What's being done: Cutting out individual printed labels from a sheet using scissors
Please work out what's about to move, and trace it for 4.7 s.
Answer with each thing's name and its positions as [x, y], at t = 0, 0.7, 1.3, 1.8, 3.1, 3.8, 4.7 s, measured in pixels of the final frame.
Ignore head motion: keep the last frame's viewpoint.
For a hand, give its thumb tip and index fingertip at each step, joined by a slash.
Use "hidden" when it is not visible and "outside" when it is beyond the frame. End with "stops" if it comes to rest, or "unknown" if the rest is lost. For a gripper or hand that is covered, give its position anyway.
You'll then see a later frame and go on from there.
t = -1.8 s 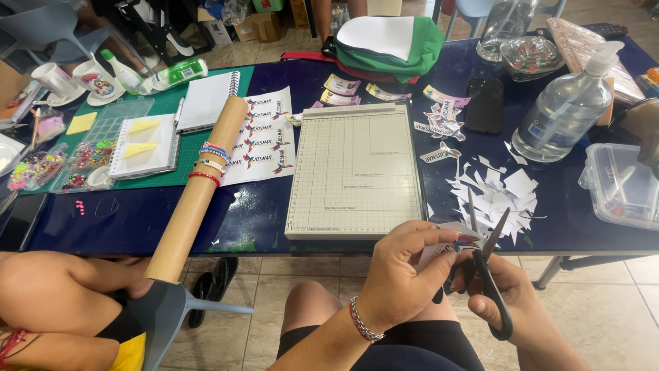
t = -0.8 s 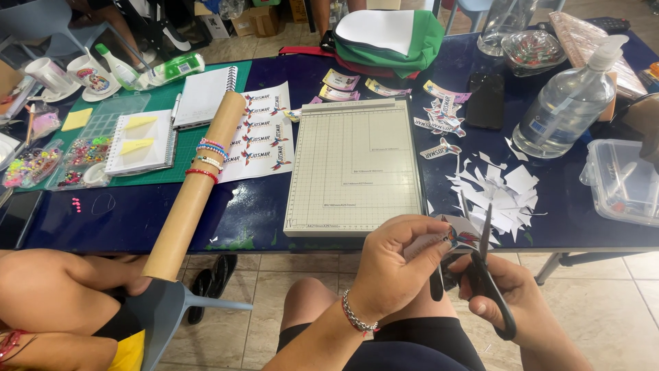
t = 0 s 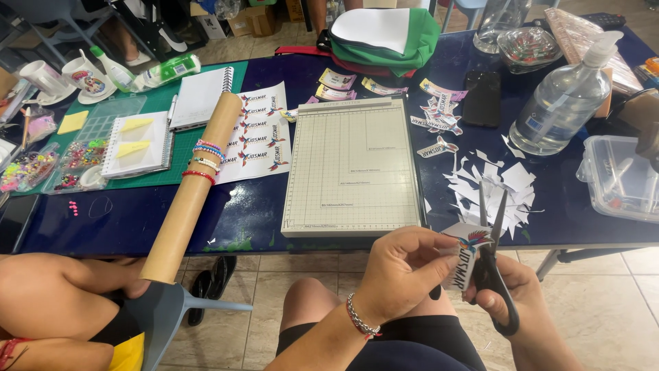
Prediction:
black-handled scissors: [489, 253] [487, 251] [486, 252] [476, 265] [470, 270] [468, 274] [459, 281]
printed JOSMAR label: [465, 257] [474, 266] [472, 270] [442, 238] [424, 238] [425, 245] [432, 244]
left hand: [457, 260]/[455, 248] [457, 260]/[463, 246] [461, 263]/[459, 245] [435, 240]/[434, 230] [427, 234]/[427, 226] [437, 253]/[421, 208] [434, 248]/[414, 204]
right hand: [483, 297]/[467, 280] [472, 295]/[461, 268] [470, 293]/[463, 260] [470, 308]/[459, 285] [466, 310]/[455, 283] [470, 314]/[447, 281] [464, 325]/[440, 293]

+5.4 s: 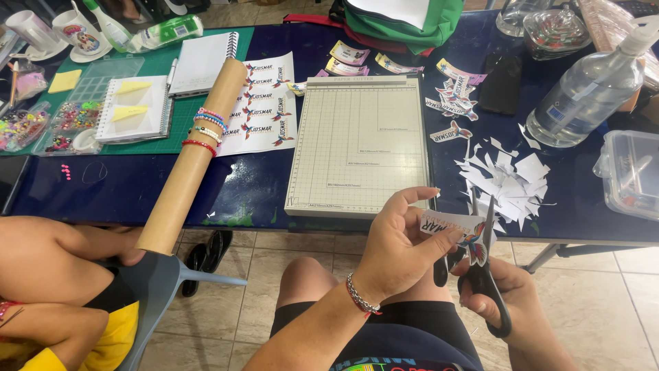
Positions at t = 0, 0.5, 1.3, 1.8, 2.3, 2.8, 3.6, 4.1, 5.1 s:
black-handled scissors: [481, 263] [490, 241] [492, 204] [475, 251] [473, 272] stops
printed JOSMAR label: [455, 229] [466, 216] [459, 165] [426, 197] [435, 224] [455, 227] [455, 228] [455, 231] [464, 239]
left hand: [457, 235]/[438, 196] [470, 223]/[453, 191] [459, 169]/[440, 137] [431, 221]/[429, 198] [439, 249]/[439, 241] [447, 254]/[447, 245] [449, 259]/[448, 251] [445, 254]/[434, 242] [448, 258]/[435, 233]
right hand: [474, 301]/[458, 275] [475, 275]/[462, 257] [482, 229]/[466, 213] [467, 287]/[448, 258] [470, 315]/[445, 277] [465, 320]/[445, 274] [461, 321]/[441, 277] [460, 318]/[446, 288] [467, 321]/[447, 280]

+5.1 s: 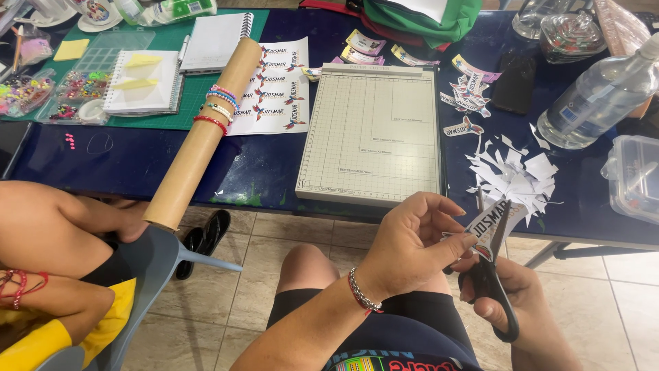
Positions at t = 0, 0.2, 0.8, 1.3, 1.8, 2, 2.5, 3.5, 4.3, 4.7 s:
black-handled scissors: [488, 263] [491, 260] [494, 255] [493, 248] [504, 203] [515, 210] [522, 221] [521, 223] [526, 219] [577, 185]
printed JOSMAR label: [488, 224] [488, 221] [492, 218] [490, 212] [500, 167] [505, 186] [505, 214] [507, 219] [478, 184] [478, 100]
left hand: [471, 241]/[458, 217] [474, 241]/[461, 219] [480, 243]/[467, 224] [480, 234]/[471, 215] [489, 180]/[499, 167] [488, 201]/[503, 188] [484, 229]/[503, 218] [487, 236]/[505, 222] [466, 202]/[472, 192] [474, 120]/[473, 100]
right hand: [483, 306]/[460, 268] [483, 302]/[463, 268] [476, 291]/[467, 268] [470, 278]/[466, 258] [498, 221]/[477, 212] [506, 239]/[490, 219] [510, 253]/[491, 237] [506, 253]/[489, 231] [508, 240]/[500, 224] [549, 191]/[551, 186]

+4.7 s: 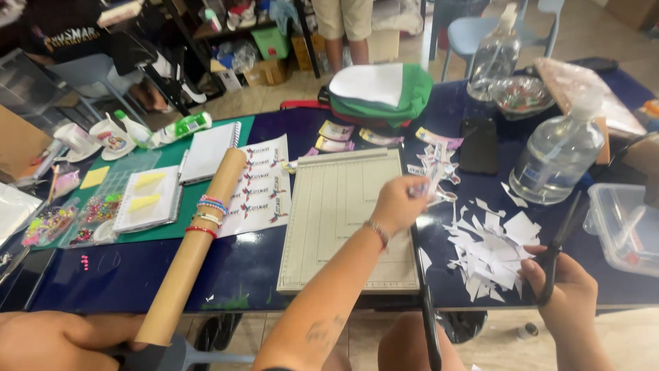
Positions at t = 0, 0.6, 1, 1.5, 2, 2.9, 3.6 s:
black-handled scissors: [552, 253] [554, 256] [567, 254] [564, 256] stops
left hand: [431, 202]/[428, 182] [435, 270]/[423, 256] [447, 252]/[448, 251] [440, 250]/[437, 262] [434, 244]/[433, 258] [425, 253]/[427, 260] [420, 247]/[423, 239]
right hand: [525, 262]/[528, 255] [527, 269]/[527, 259] [540, 264]/[534, 259] [536, 264]/[533, 258] [535, 266]/[533, 259] stops

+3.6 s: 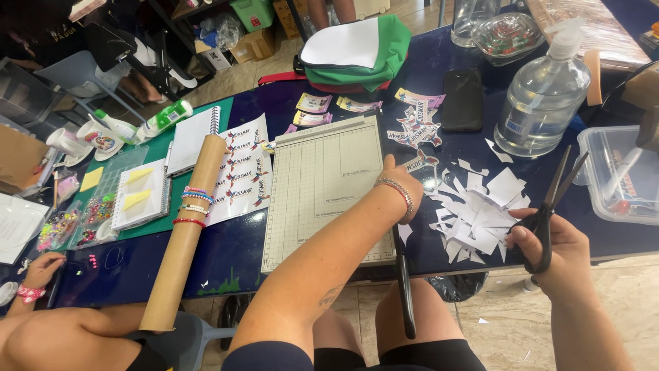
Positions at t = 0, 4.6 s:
black-handled scissors: [545, 211] [525, 220]
sheet of printed labels: [241, 169] [212, 263]
left hand: [399, 214]/[405, 205] [166, 298]/[166, 290]

